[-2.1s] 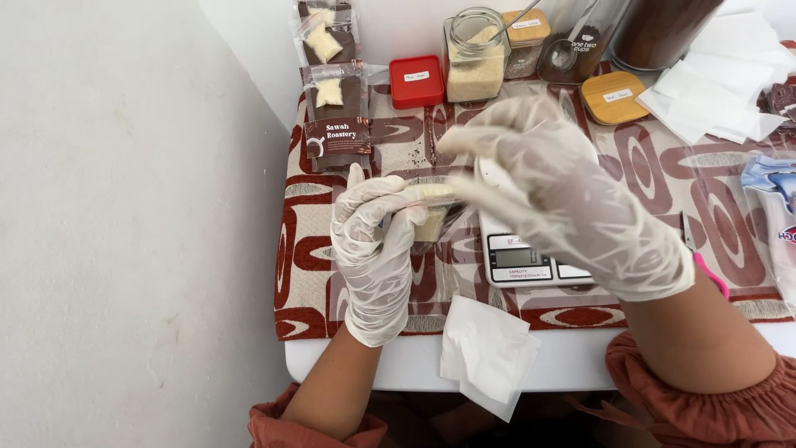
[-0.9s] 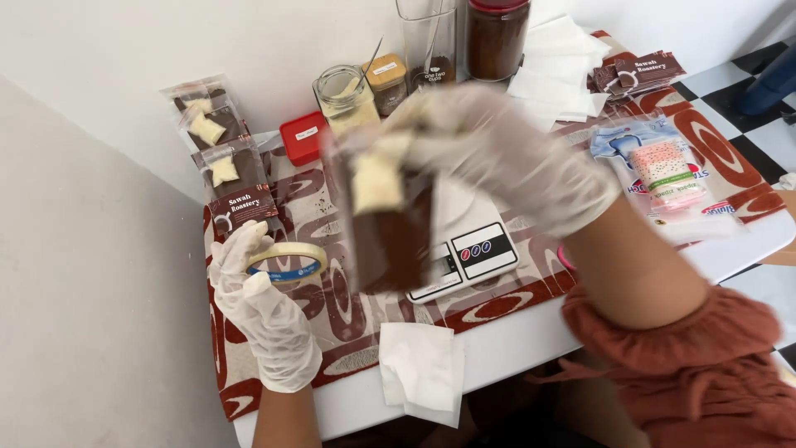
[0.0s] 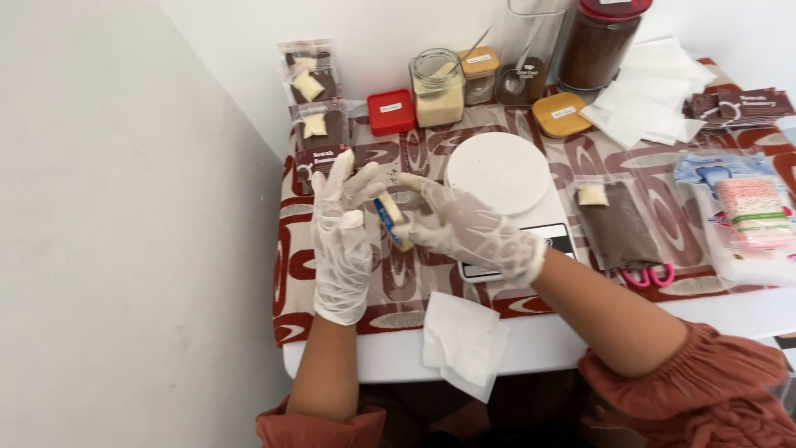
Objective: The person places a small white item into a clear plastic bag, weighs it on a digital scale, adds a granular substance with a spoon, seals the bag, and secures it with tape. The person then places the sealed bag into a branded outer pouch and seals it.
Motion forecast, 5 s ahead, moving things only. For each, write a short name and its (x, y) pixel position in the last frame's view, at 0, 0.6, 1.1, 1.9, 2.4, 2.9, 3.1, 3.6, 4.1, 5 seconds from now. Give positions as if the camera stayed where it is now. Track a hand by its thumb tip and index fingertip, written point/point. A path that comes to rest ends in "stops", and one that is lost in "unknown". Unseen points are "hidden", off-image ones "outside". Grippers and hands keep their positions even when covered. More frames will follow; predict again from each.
roll of clear tape: (393, 220) (404, 231) (414, 222) (403, 232) (402, 230) (379, 236) (380, 236) (401, 244) (398, 251) (391, 275)
pink-handled scissors: (644, 270) (644, 270) (644, 270) (644, 270) (644, 270) (644, 270) (644, 270) (644, 270) (650, 275) (659, 282)
left hand: (350, 214)/(342, 156) (364, 212)/(357, 156) (318, 190)/(279, 150) (385, 192)/(380, 188) (386, 193)/(382, 187) (327, 191)/(328, 187) (322, 188)/(324, 181) (351, 210)/(347, 204) (343, 218)/(343, 207) (343, 213)/(349, 211)
right hand: (403, 243)/(393, 180) (384, 206)/(374, 194) (392, 194)/(390, 210) (389, 208)/(384, 212) (394, 206)/(384, 205) (376, 236)/(382, 170) (372, 226)/(389, 157) (618, 262)/(628, 210) (604, 264)/(614, 243) (660, 300)/(664, 282)

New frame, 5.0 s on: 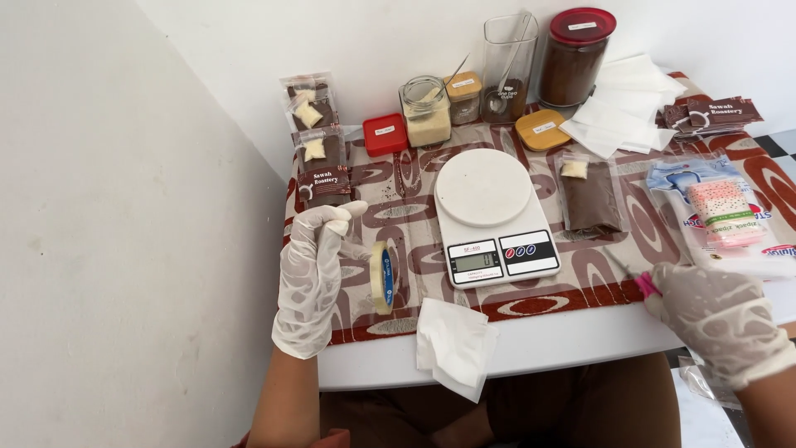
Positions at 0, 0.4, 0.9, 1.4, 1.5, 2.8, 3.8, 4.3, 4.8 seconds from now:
roll of clear tape: (383, 276) (408, 295) (408, 305) (409, 295) (409, 295) (409, 281) (412, 290) (406, 271) (419, 276)
pink-handled scissors: (639, 280) (516, 287) (457, 271) (456, 258) (454, 257) (444, 263) (577, 293) (614, 288) (638, 285)
left hand: (339, 222)/(344, 221) (361, 227)/(390, 227) (367, 240)/(396, 222) (396, 252)/(407, 212) (400, 251)/(409, 209) (402, 258)/(386, 222) (418, 263)/(417, 252) stops
right hand: (644, 298)/(648, 281) (529, 322)/(515, 259) (482, 297)/(455, 259) (486, 269)/(458, 245) (485, 269)/(458, 246) (464, 283)/(447, 242) (575, 302)/(599, 280) (629, 292)/(640, 279) (503, 281)/(510, 227)

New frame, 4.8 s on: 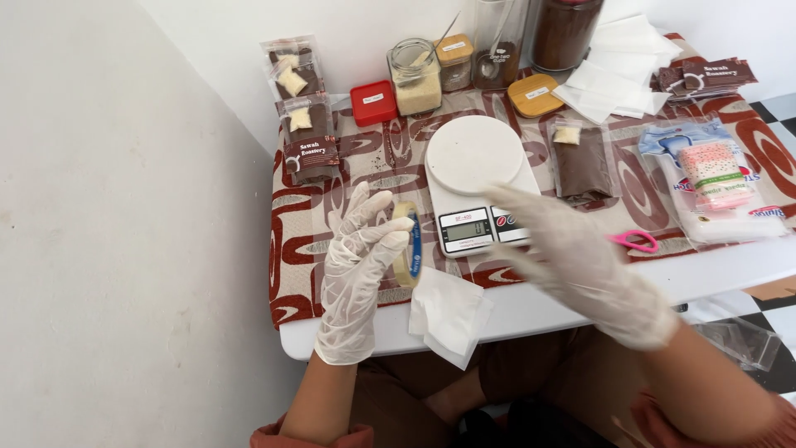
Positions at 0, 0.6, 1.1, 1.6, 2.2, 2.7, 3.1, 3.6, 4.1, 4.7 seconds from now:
roll of clear tape: (408, 244) (426, 235) (464, 226) (525, 225) (503, 250) (516, 275) (522, 247) (594, 151) (609, 112) (637, 116)
left hand: (404, 235)/(403, 219) (413, 218)/(379, 184) (442, 213)/(391, 156) (440, 206)/(433, 162) (449, 220)/(447, 179) (412, 187)/(479, 205) (438, 212)/(469, 187) (405, 188)/(407, 152) (360, 164)/(391, 127) (418, 186)/(446, 155)
right hand: (493, 248)/(500, 193) (433, 223)/(428, 208) (464, 233)/(459, 216) (553, 207)/(545, 203) (513, 219)/(496, 213) (491, 236)/(484, 260) (528, 225)/(505, 228) (605, 136)/(588, 135) (581, 117)/(593, 86) (496, 175)/(496, 196)

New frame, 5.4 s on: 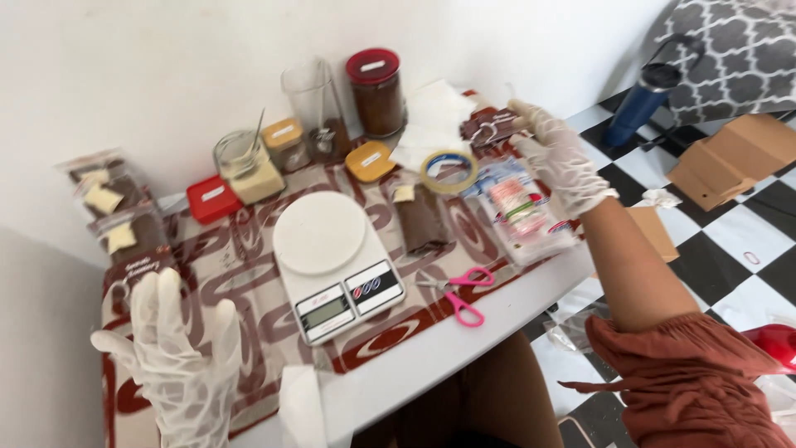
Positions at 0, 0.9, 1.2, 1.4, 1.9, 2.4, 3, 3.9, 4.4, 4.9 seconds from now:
clear bag of coffee with small sachet: (419, 218) (419, 218) (419, 218) (419, 218) (419, 218) (420, 212) (402, 217) (262, 254) (199, 254) (236, 242)
brown Sawah Roastery label card: hidden (501, 120) (413, 197) (402, 213) (416, 215) (427, 208) (421, 219) (276, 276) (221, 270) (256, 264)
left hand: (236, 309)/(178, 273) (347, 266)/(320, 219) (289, 242)/(334, 205) (397, 248)/(387, 207) (416, 254)/(415, 219) (392, 247)/(384, 214) (379, 228)/(361, 201) (266, 277)/(237, 270) (243, 270)/(208, 280) (230, 283)/(253, 259)
right hand: (510, 143)/(508, 104) (521, 111)/(508, 80) (447, 192)/(415, 172) (442, 210)/(407, 193) (420, 213)/(441, 161) (419, 205)/(447, 147) (419, 222)/(450, 157) (267, 277)/(278, 185) (239, 259)/(240, 249) (259, 255)/(261, 244)

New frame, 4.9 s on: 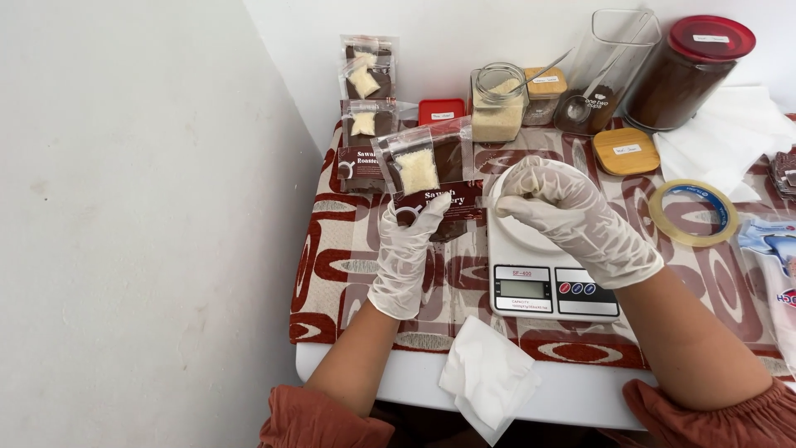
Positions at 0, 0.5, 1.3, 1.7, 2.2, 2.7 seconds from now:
clear bag of coffee with small sachet: (429, 172) (434, 179) (430, 207) (411, 187) (405, 176) (431, 198)
brown Sawah Roastery label card: (439, 202) (443, 207) (449, 215) (426, 212) (424, 201) (445, 213)
left hand: (412, 208)/(436, 195) (407, 214)/(445, 202) (436, 243)/(419, 229) (404, 234)/(388, 209) (398, 222)/(423, 202) (422, 235)/(445, 218)
right hand: (501, 206)/(506, 195) (486, 199)/(503, 194) (490, 192)/(527, 161) (483, 186)/(523, 186) (472, 203)/(477, 187) (473, 200)/(472, 184)

